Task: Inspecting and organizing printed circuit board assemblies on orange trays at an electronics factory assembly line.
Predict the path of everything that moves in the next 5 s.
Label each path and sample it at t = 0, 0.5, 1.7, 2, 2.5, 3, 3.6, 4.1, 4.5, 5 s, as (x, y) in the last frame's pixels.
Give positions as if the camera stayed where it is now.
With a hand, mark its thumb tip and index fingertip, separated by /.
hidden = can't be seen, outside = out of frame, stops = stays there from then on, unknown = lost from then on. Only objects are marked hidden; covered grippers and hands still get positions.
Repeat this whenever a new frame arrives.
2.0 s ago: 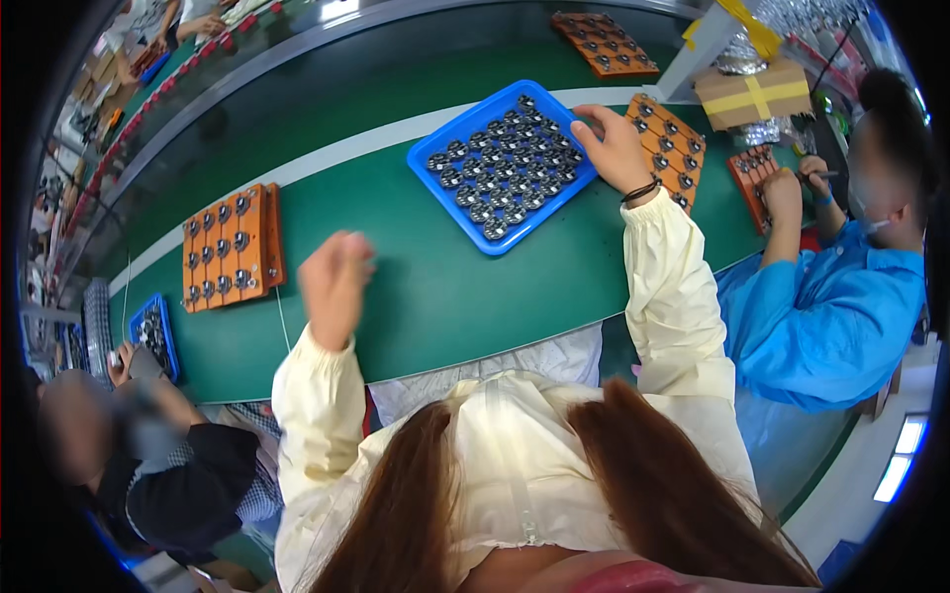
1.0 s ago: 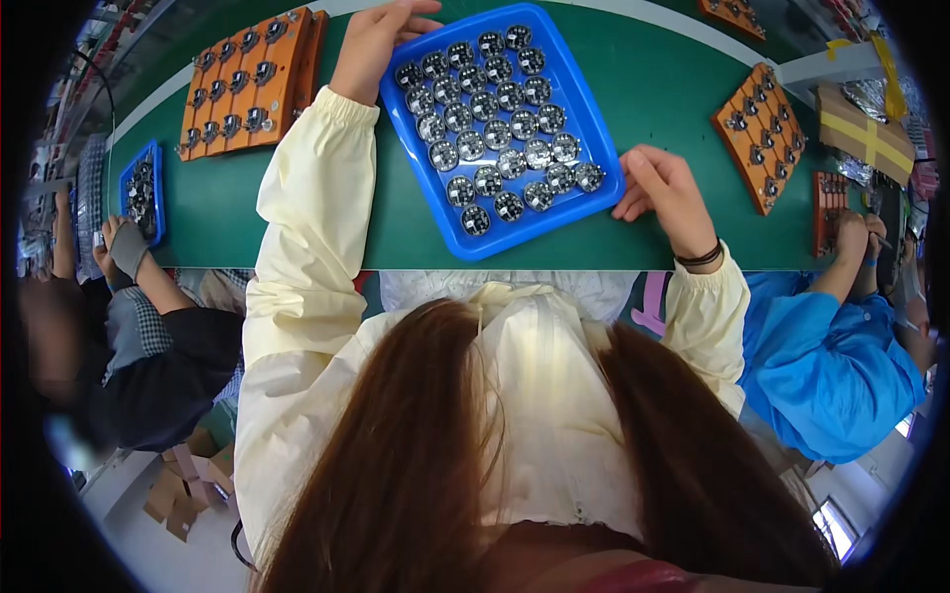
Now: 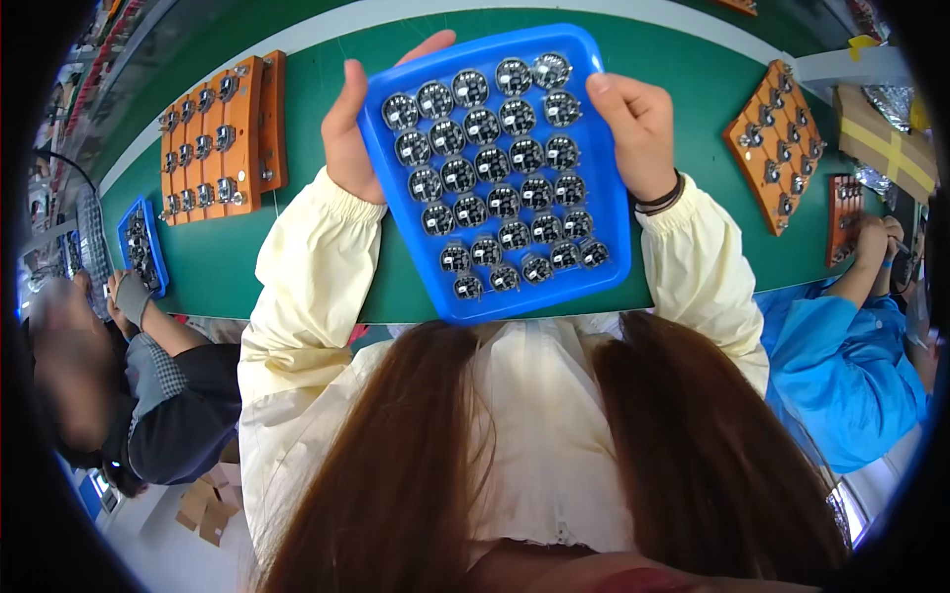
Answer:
orange fixture tray of circuit boards: (739, 4) outside outside outside outside outside (765, 68) (779, 179) (796, 201) (794, 147)
left hand: (349, 54)/(457, 41) (360, 52)/(457, 44) (369, 52)/(464, 42) (372, 50)/(465, 43) (379, 48)/(468, 41) (375, 45)/(466, 37) (354, 52)/(448, 39) (342, 59)/(430, 43) (347, 56)/(437, 43) (351, 61)/(438, 46)
right hand: (592, 76)/(582, 114) outside outside outside outside outside (752, 177)/(779, 127) (789, 282)/(785, 232) (800, 289)/(804, 244) (811, 227)/(805, 195)

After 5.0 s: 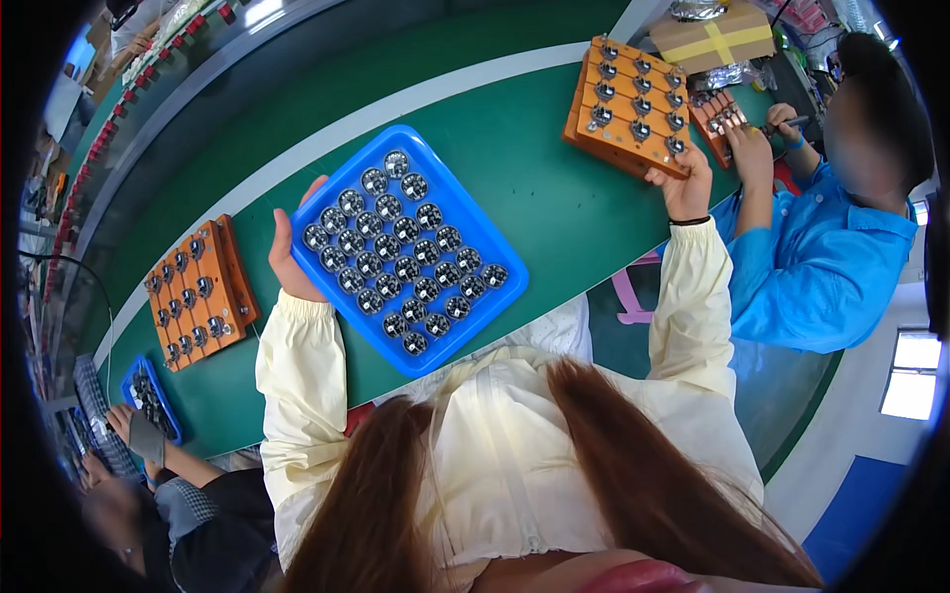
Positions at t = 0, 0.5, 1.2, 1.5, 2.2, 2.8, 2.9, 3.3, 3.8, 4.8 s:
orange fixture tray of circuit boards: (635, 107) (627, 104) (641, 102) (649, 102) (595, 105) stops
right hand: (681, 156)/(663, 136) (669, 150)/(654, 130) (684, 145)/(683, 133) (694, 149)/(694, 137) (435, 104)/(413, 108) (429, 118)/(392, 145) (429, 118)/(391, 148) (427, 118)/(389, 150) (431, 119)/(396, 151) (431, 121)/(401, 162)

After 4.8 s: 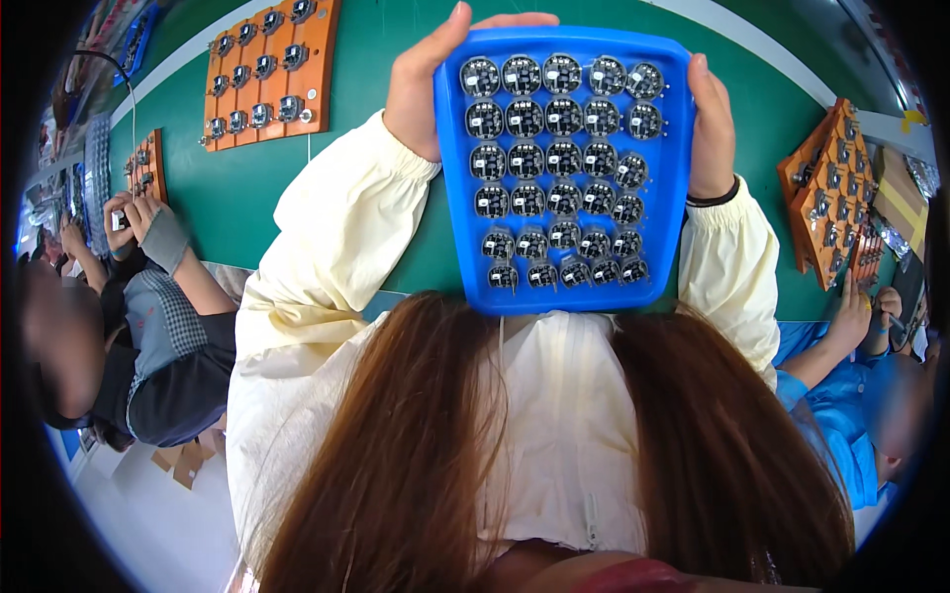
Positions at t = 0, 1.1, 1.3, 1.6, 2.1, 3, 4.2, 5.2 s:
orange fixture tray of circuit boards: (867, 259) (867, 259) (867, 259) (867, 259) (867, 259) (867, 259) (749, 35) (763, 71)
left hand: outside/(549, 24) outside/(542, 18) outside/(544, 18) outside/(545, 16) outside/(550, 16) outside/(542, 13) outside outside
right hand: (702, 50)/(623, 53) (701, 52)/(636, 53) (702, 49)/(639, 26) (721, 57)/(662, 17) (752, 79)/(696, 37) (755, 94)/(685, 24) (755, 90)/(766, 81) (799, 112)/(799, 109)

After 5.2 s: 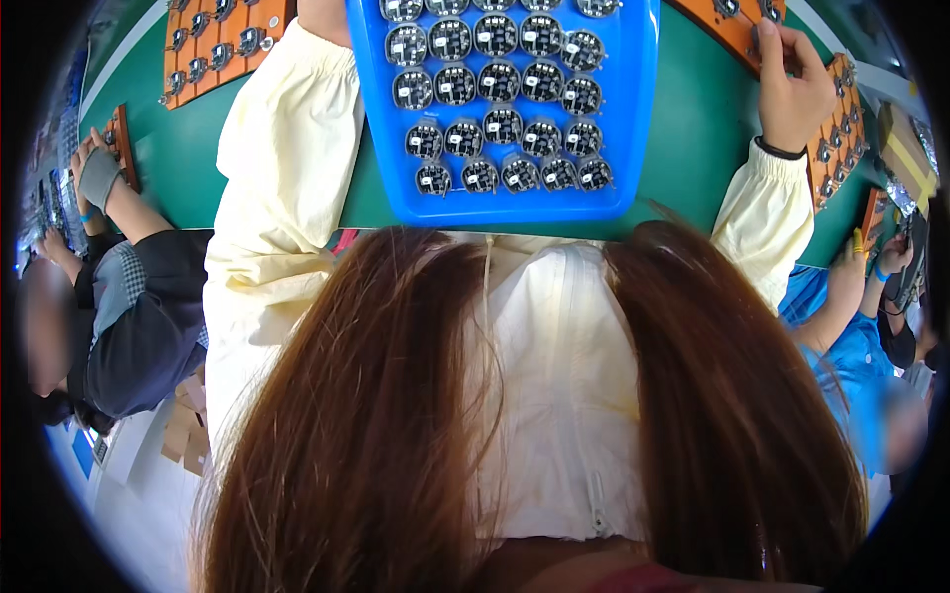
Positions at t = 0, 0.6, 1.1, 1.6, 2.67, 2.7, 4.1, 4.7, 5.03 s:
blue plastic tray of round circuit boards: (502, 67) (504, 94) (502, 86) hidden (469, 58) (470, 57) (447, 29) outside (404, 6)
orange fixture tray of circuit boards: (735, 15) (748, 52) (748, 42) (745, 21) outside outside outside outside outside

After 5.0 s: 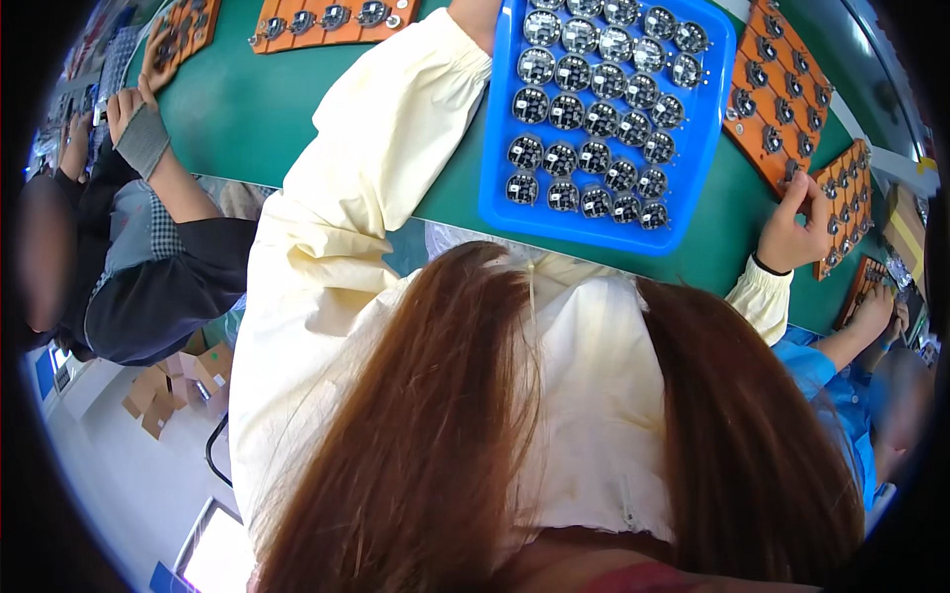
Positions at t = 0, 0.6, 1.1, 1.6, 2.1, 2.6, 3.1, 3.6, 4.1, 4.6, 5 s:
blue plastic tray of round circuit boards: (603, 101) (614, 123) (616, 115) (609, 107) (426, 25) outside (350, 32) outside stops
orange fixture tray of circuit boards: (778, 96) (775, 101) (777, 103) (775, 95) (794, 120) (789, 116) (788, 117) (797, 124) (774, 103) (755, 101) (750, 170)
left hand: outside outside outside outside outside outside (465, 2)/outside outside outside outside (610, 47)/(702, 107)
right hand: (801, 171)/(800, 172) (796, 177)/(793, 174) (797, 176)/(794, 173) (795, 168)/(793, 164) (792, 182)/(793, 183) (787, 182)/(788, 182) (786, 185)/(788, 184) (793, 189)/(799, 191) (782, 182)/(794, 183) (796, 186)/(806, 167) (835, 125)/(814, 95)

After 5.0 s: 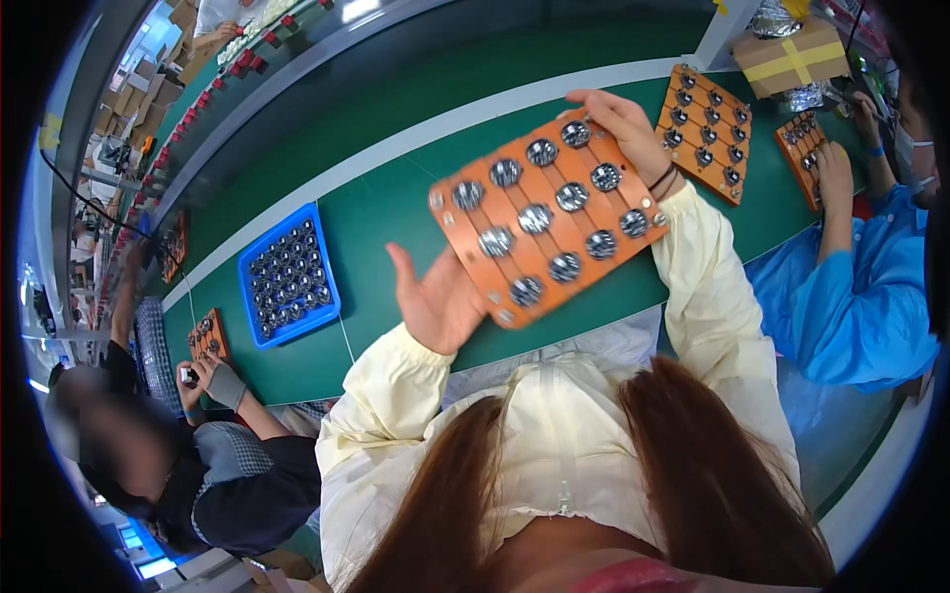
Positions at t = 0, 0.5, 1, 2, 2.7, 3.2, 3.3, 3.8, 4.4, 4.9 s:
orange fixture tray of circuit boards: (548, 216) (568, 296) (527, 241) (521, 245) (518, 245) (520, 250) (519, 249) (513, 246) stops
left hand: (382, 242)/(483, 212) (467, 255)/(557, 239) (438, 219)/(521, 201) (434, 224)/(515, 208) (430, 231)/(515, 212) unknown
right hand: (594, 101)/(571, 99) (512, 179)/(482, 183) (573, 109)/(515, 128) (572, 115)/(515, 131) stops

